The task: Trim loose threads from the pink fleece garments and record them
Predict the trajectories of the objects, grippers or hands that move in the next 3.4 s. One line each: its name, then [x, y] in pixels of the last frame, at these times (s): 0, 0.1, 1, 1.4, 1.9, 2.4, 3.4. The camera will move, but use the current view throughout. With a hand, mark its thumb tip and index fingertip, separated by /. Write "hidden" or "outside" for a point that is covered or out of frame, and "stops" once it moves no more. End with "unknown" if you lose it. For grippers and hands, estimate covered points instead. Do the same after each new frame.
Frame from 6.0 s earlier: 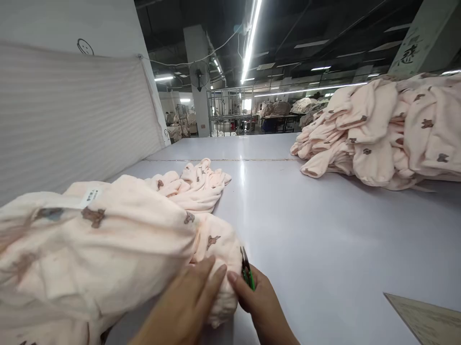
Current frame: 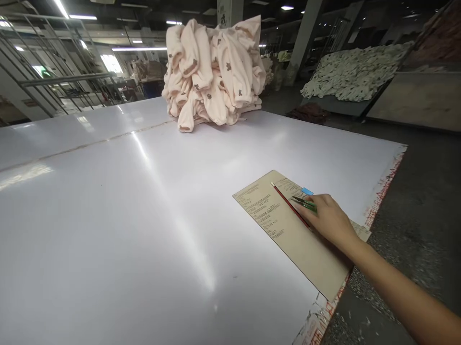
red and black pencil: [291, 205] [291, 205] [329, 214] [325, 216] [326, 219] [324, 215] [331, 217]
right hand: [299, 206]/[304, 201] [297, 215]/[302, 216] [283, 212]/[294, 228] [282, 215]/[294, 229] [283, 215]/[295, 229] [283, 215]/[295, 229] [290, 210]/[296, 223]

